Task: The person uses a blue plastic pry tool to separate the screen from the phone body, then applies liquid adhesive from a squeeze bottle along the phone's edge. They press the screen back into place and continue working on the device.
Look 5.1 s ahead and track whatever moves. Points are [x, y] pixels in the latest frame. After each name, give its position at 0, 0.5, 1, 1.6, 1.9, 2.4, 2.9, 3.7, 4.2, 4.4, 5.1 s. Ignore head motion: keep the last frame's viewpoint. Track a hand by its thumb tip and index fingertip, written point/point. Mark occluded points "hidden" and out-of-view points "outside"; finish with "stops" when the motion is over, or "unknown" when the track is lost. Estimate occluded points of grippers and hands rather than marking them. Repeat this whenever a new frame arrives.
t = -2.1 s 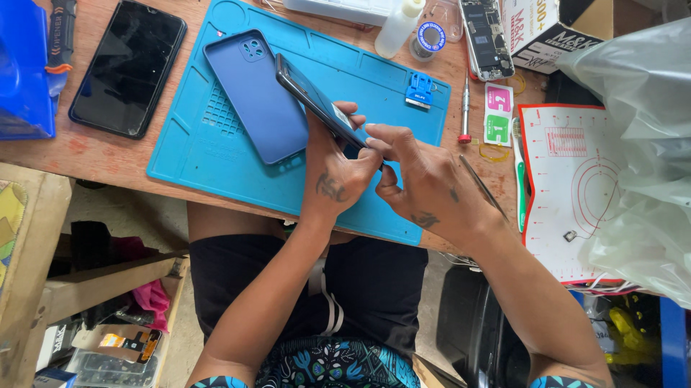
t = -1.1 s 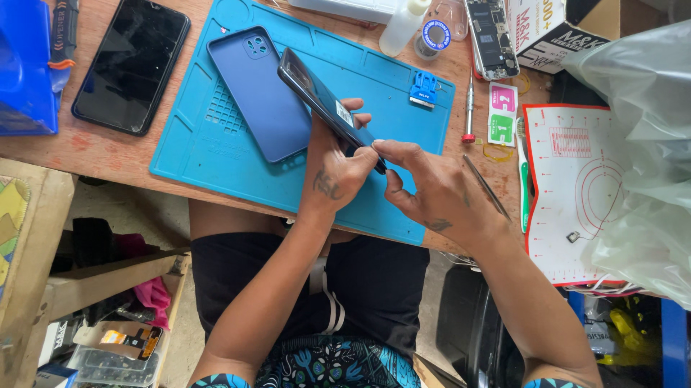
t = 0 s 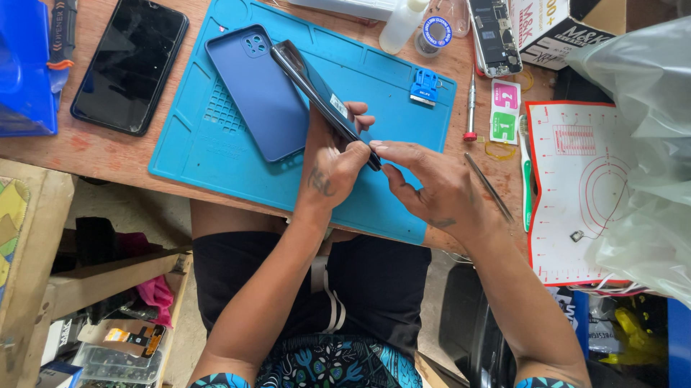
glossy dark blue smartphone: [325, 101] [330, 104] [329, 102] [332, 106] [337, 104] [338, 105] [339, 105] [331, 109] [331, 114] [336, 115] [339, 109]
translucent squeeze bottle with needle tip: [402, 25] [402, 25] [402, 25] [436, 51] [462, 189] [470, 210] [470, 212] [420, 23] [403, 23] stops
left hand: [362, 146]/[351, 104] [374, 151]/[354, 104] [371, 139]/[328, 80] [373, 144]/[312, 77] [378, 150]/[309, 75] [379, 149]/[317, 76] [378, 148]/[317, 75] [362, 149]/[355, 107] [350, 155]/[360, 106] [359, 160]/[362, 110] [371, 152]/[357, 106]
right hand: [385, 170]/[381, 145] [386, 173]/[389, 143] [412, 141]/[407, 115] [415, 72]/[439, 46] [454, 204]/[458, 159] [461, 222]/[469, 183] [464, 224]/[468, 188] [402, 35]/[434, 4] [402, 108]/[420, 84] [380, 195]/[388, 155] [385, 171]/[384, 152]

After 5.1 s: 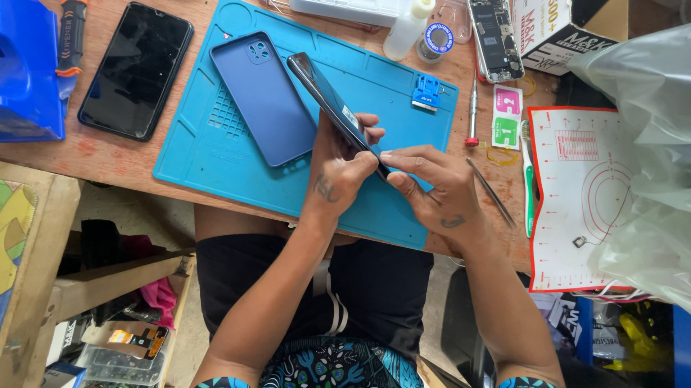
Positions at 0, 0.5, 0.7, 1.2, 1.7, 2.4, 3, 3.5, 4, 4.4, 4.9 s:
left hand: [372, 156]/[358, 111] [373, 152]/[354, 112] [375, 153]/[353, 112] [375, 155]/[343, 98] [394, 167]/[336, 83] [392, 162]/[363, 100] [395, 158]/[360, 99] [382, 163]/[371, 118] [373, 160]/[368, 118] [374, 158]/[368, 120] [378, 157]/[366, 121]
right hand: [386, 176]/[385, 157] [390, 163]/[391, 154] [391, 162]/[391, 153] [392, 160]/[393, 153] [395, 163]/[397, 157] [400, 174]/[393, 152] [399, 156]/[402, 153] [393, 161]/[397, 157] [385, 173]/[386, 153] [386, 160]/[388, 153] [387, 158]/[391, 155]

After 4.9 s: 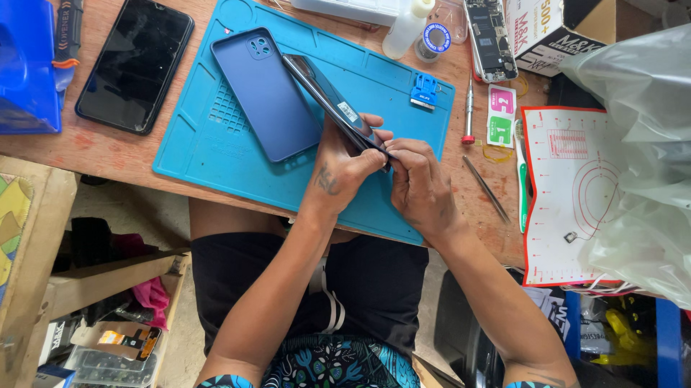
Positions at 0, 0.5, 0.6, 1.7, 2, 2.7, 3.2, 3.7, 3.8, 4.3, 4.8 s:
left hand: [381, 153]/[369, 117] [378, 152]/[370, 116] [379, 153]/[372, 117] [383, 148]/[369, 116] [378, 147]/[370, 118] [377, 149]/[368, 119] [371, 150]/[368, 118] [371, 152]/[375, 125] [371, 151]/[375, 124] [374, 150]/[373, 124] [371, 156]/[378, 131]
right hand: [390, 154]/[395, 151] [392, 162]/[389, 148] [389, 164]/[385, 144] [389, 152]/[392, 146] [389, 167]/[386, 145] [388, 150]/[390, 146] [395, 163]/[387, 146] [389, 155]/[386, 140] [390, 154]/[386, 139] [393, 150]/[390, 141] [390, 163]/[388, 144]

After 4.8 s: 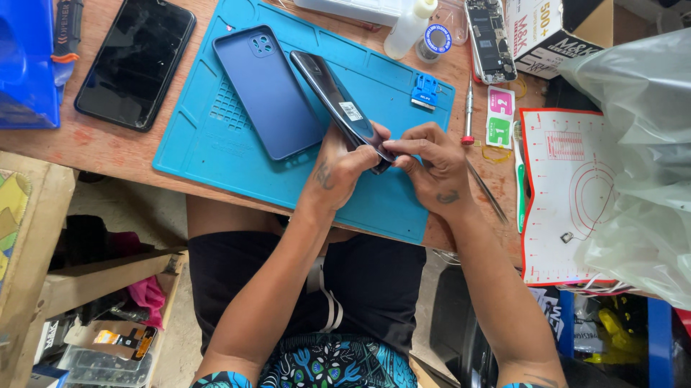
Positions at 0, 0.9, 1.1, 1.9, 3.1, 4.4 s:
glossy dark blue smartphone: [343, 111] [336, 111] [336, 109] stops
translucent squeeze bottle with needle tip: [409, 28] [409, 28] [409, 28] [409, 28] [466, 169] [459, 63]
left hand: [372, 153]/[379, 129] [370, 147]/[371, 122] [365, 145]/[374, 124] [372, 141]/[368, 117] [362, 136]/[375, 120] [369, 139]/[373, 124]
right hand: [391, 160]/[389, 142] [394, 151]/[390, 139] [401, 148]/[393, 138] [406, 57]/[450, 20] [450, 185]/[464, 147] [437, 83]/[468, 53]

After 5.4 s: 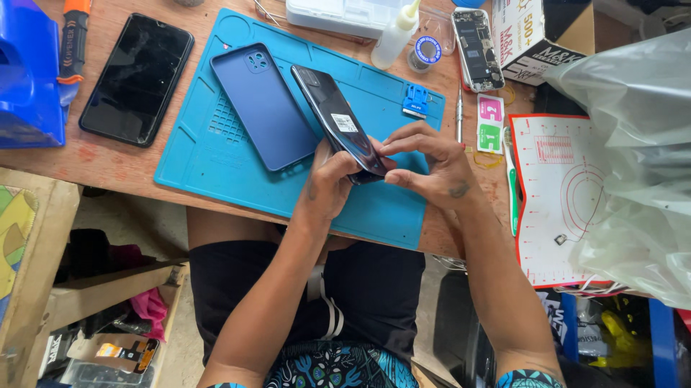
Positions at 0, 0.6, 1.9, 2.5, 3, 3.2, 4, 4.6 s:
left hand: [351, 163]/[377, 147] [351, 155]/[365, 133] [356, 154]/[359, 122] [357, 160]/[372, 140] [364, 165]/[376, 151] [365, 163]/[376, 151] [369, 167]/[377, 152] [372, 172]/[360, 110]
right hand: [387, 181]/[384, 151] [386, 168]/[379, 148] [384, 162]/[385, 153] [383, 173]/[381, 150] [385, 174]/[381, 151] [385, 160]/[385, 150] [386, 158]/[387, 151] [388, 163]/[403, 139]

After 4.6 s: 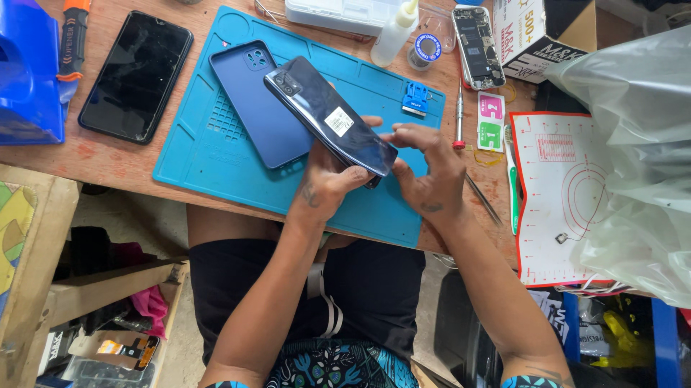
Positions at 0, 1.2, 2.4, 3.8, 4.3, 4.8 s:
glossy dark blue smartphone: [331, 120] [381, 92] [377, 95] [374, 99] [363, 101] [365, 102]
left hand: [370, 168]/[358, 105] [418, 142]/[374, 85] [401, 132]/[371, 86] [383, 119]/[361, 82] [386, 113]/[343, 77] [371, 110]/[344, 77]
right hand: [386, 159]/[402, 134] [398, 153]/[411, 113] [387, 157]/[401, 122] [383, 160]/[397, 126] [381, 163]/[393, 128] [380, 162]/[390, 129]

